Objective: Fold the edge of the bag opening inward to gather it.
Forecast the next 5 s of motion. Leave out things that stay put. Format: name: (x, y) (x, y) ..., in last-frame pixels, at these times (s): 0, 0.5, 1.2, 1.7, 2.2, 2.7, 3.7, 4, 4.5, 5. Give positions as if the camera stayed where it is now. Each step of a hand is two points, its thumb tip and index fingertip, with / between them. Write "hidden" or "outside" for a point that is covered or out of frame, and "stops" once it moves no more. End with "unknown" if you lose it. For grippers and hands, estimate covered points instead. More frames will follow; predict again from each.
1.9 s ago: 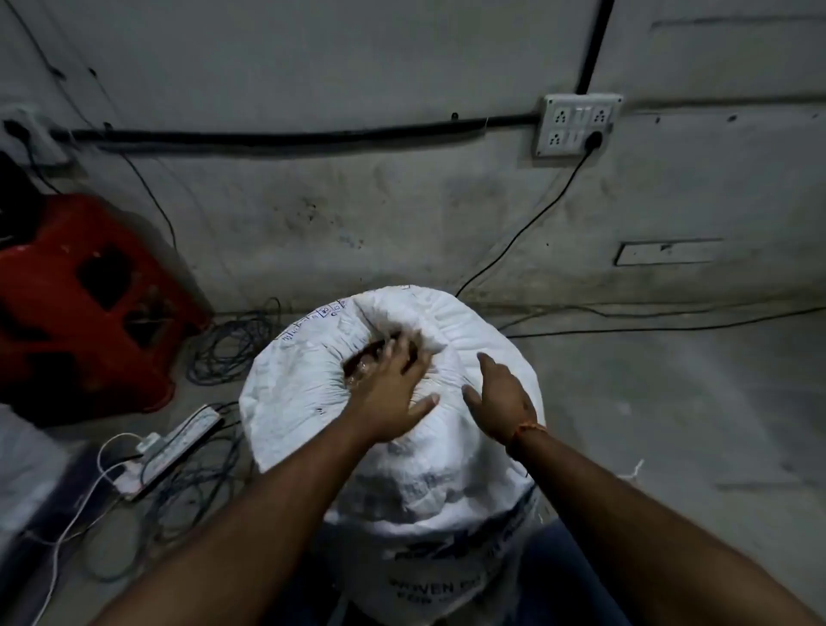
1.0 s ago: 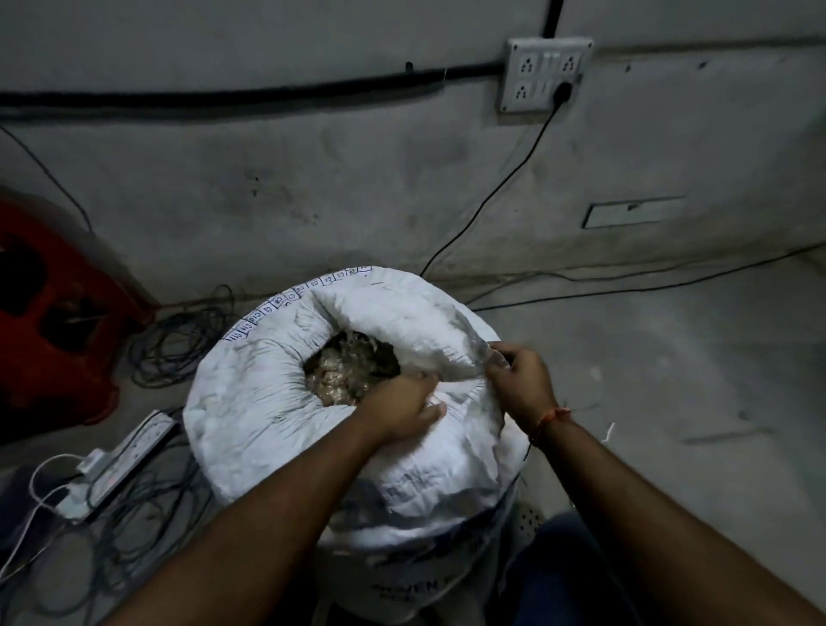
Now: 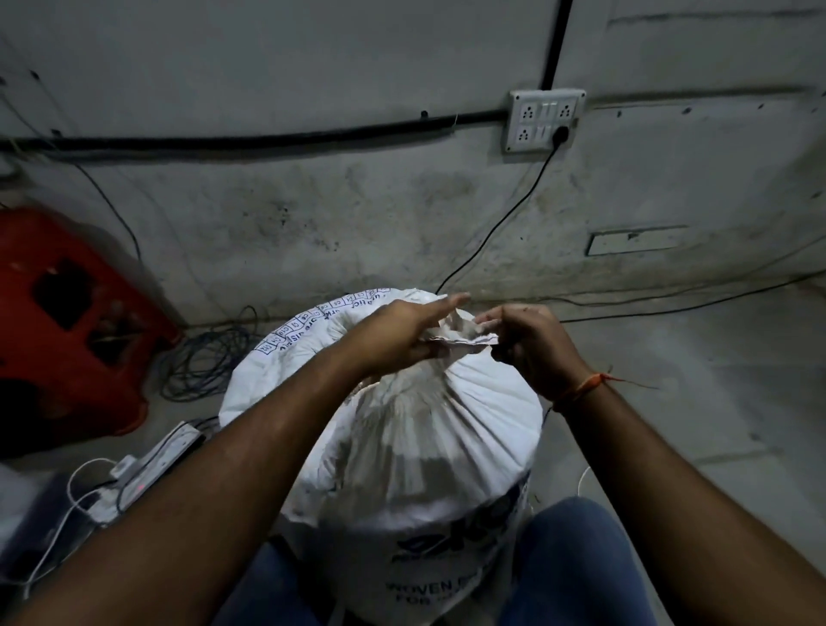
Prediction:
white woven sack: (400, 445) (401, 439) (412, 434) (407, 417) (410, 425) (408, 417) (404, 406) (397, 410) (397, 404) (396, 390)
left hand: (445, 350)/(463, 292) (440, 278)/(432, 276) (427, 302)/(421, 289) (423, 241)/(415, 248) (434, 284)/(439, 247) (403, 283)/(411, 283) (421, 287)/(419, 283) (424, 345)/(405, 309) (388, 248)/(367, 276) (405, 269)/(408, 247)
right hand: (496, 334)/(476, 332) (505, 326)/(491, 288) (496, 266)/(481, 275) (508, 244)/(494, 254) (455, 275)/(455, 258) (492, 273)/(493, 262) (430, 291)/(434, 267) (442, 295)/(445, 271) (439, 289)/(446, 262) (408, 273)/(415, 251)

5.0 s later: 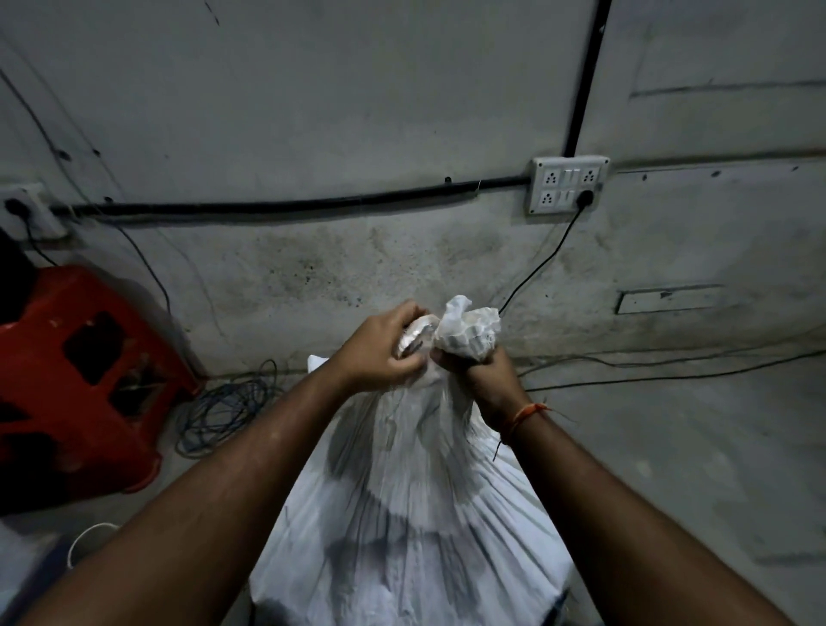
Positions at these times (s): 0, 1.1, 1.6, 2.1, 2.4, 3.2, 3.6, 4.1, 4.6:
white woven sack: (413, 490) (404, 484) (407, 482) (404, 478) (401, 478) (385, 472) (381, 471) (381, 476) (392, 486)
left hand: (426, 354)/(430, 328) (410, 361)/(411, 352) (400, 357)/(402, 341) (396, 346)/(396, 340) (399, 352)/(396, 354) (352, 342)/(349, 337) (361, 325)/(359, 327) (350, 360)/(355, 337) (332, 361)/(346, 377)
right hand: (429, 357)/(437, 332) (435, 364)/(439, 346) (415, 359)/(425, 342) (442, 360)/(448, 343) (407, 366)/(417, 339) (414, 346)/(417, 334) (384, 342)/(394, 325) (386, 364)/(398, 340) (405, 393)/(407, 361)

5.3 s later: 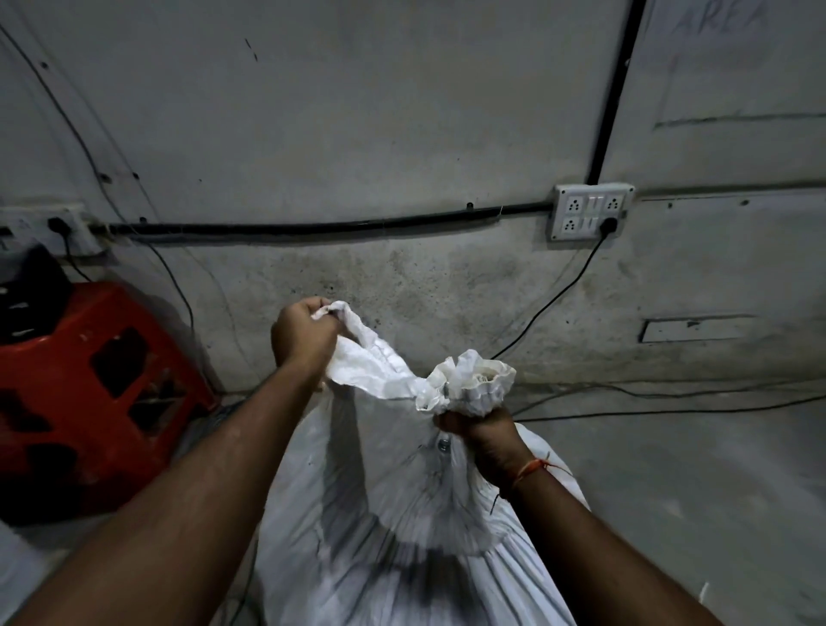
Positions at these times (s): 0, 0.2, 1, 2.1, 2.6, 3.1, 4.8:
left hand: (336, 318)/(342, 314) (345, 370)/(341, 370) (361, 305)/(374, 319) (416, 392)/(409, 366) (391, 330)/(418, 344) (441, 388)/(431, 350) (446, 476)/(432, 467)
right hand: (434, 425)/(442, 390) (439, 431)/(446, 393) (406, 392)/(422, 365) (412, 383)/(416, 361) (412, 370)/(413, 351) (402, 338)/(402, 347) (397, 432)/(386, 430)

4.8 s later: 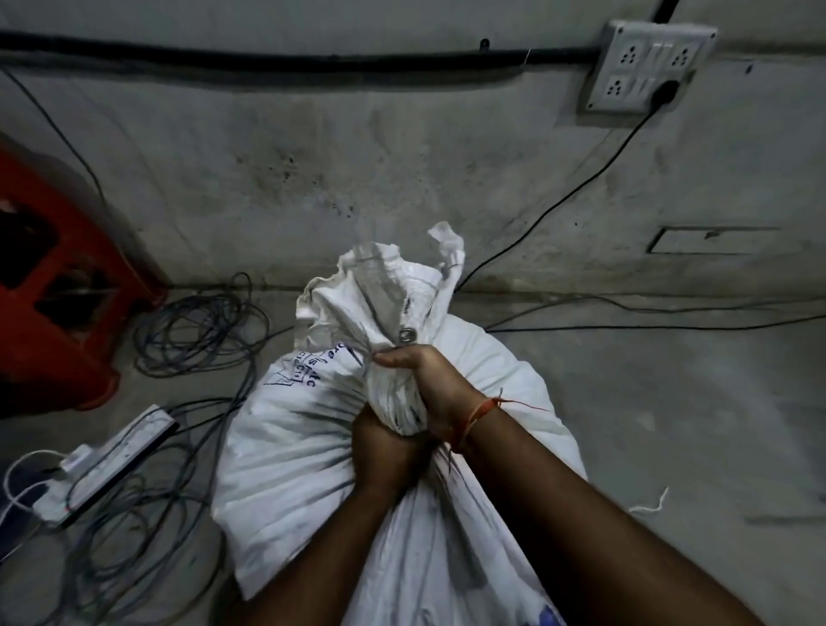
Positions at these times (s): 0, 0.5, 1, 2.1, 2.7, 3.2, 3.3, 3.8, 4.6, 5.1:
white woven sack: (400, 458) (395, 434) (407, 449) (399, 468) (399, 485) (407, 474) (410, 473) (405, 479) (405, 475) (407, 485)
left hand: (435, 418)/(416, 400) (427, 400)/(412, 386) (426, 388)/(419, 395) (422, 383)/(426, 391) (443, 444)/(419, 407) (440, 491)/(395, 408) (441, 481)/(392, 405) (413, 429)/(394, 406) (433, 412)/(406, 421) (434, 416)/(401, 418)
right hand: (372, 362)/(357, 359) (404, 481)/(402, 394) (395, 437)/(396, 407) (396, 428)/(399, 406) (396, 426)/(392, 418) (403, 434)/(407, 428) (393, 425)/(395, 424) (384, 410)/(396, 431) (430, 452)/(437, 413) (425, 463)/(434, 422)

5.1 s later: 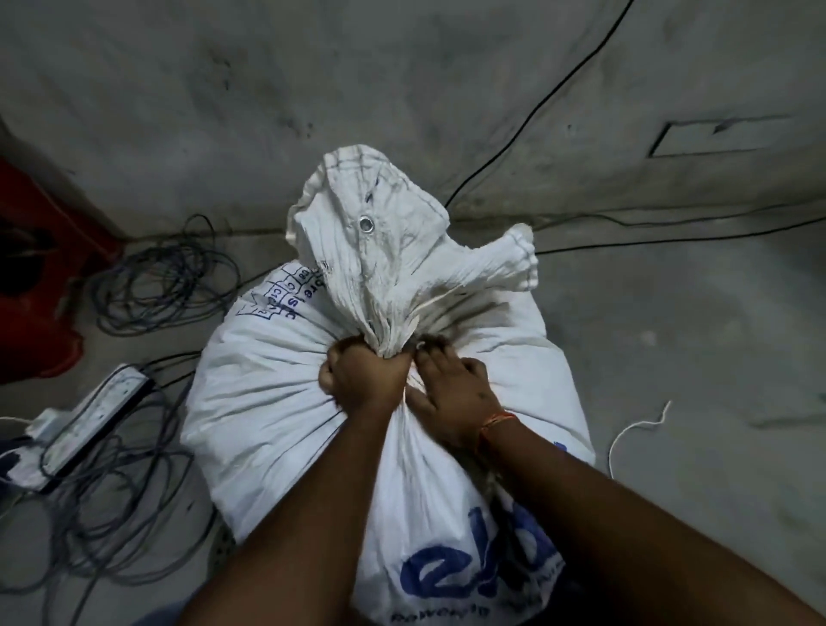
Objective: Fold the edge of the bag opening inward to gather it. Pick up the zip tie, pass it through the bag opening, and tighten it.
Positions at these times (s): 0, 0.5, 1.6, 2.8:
white woven sack: (390, 413) (407, 455) (335, 379) (335, 379)
white zip tie: (631, 426) (631, 426) (632, 426) (619, 291)
left hand: (415, 336)/(379, 343) (487, 372)/(440, 313) (613, 481)/(608, 470) (679, 317)/(710, 324)
right hand: (408, 386)/(417, 345) (500, 382)/(511, 331) (611, 501)/(616, 481) (671, 390)/(688, 380)

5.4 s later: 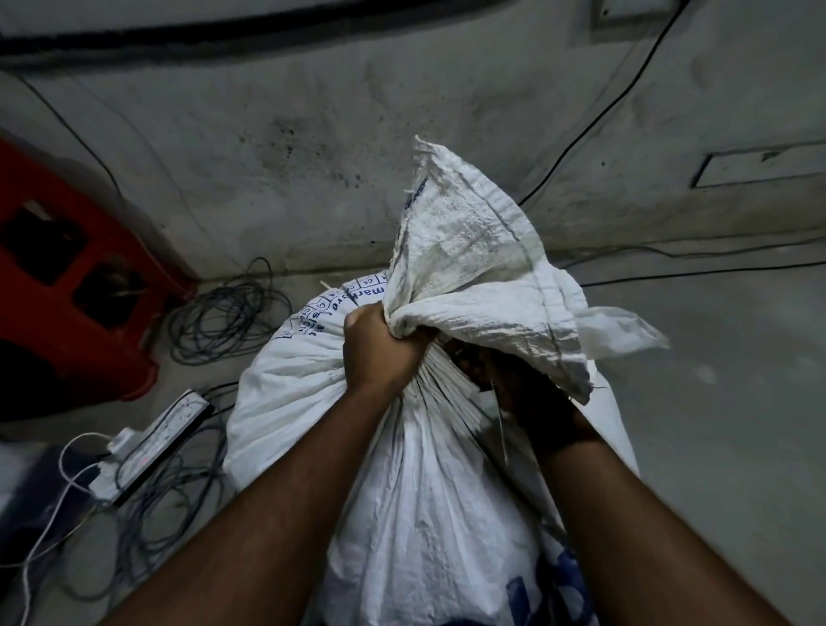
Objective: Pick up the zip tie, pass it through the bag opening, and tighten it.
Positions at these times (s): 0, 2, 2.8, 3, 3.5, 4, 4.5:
white woven sack: (426, 432) (431, 423) (414, 439) (417, 446) (407, 439) stops
white zip tie: (497, 407) hidden (361, 367) (363, 412) (362, 387) (352, 394) (385, 401)
left hand: (439, 319)/(412, 310) (450, 308)/(405, 316) (343, 391)/(343, 383) (371, 412)/(378, 418) (385, 386)/(386, 380) (366, 401)/(364, 392) (388, 399)/(388, 390)
right hand: (434, 355)/(450, 353) (476, 366)/(482, 365) (429, 418)/(430, 402) (440, 438)/(430, 380) (451, 437)/(435, 391) (443, 428)/(415, 389) (448, 449)/(416, 396)

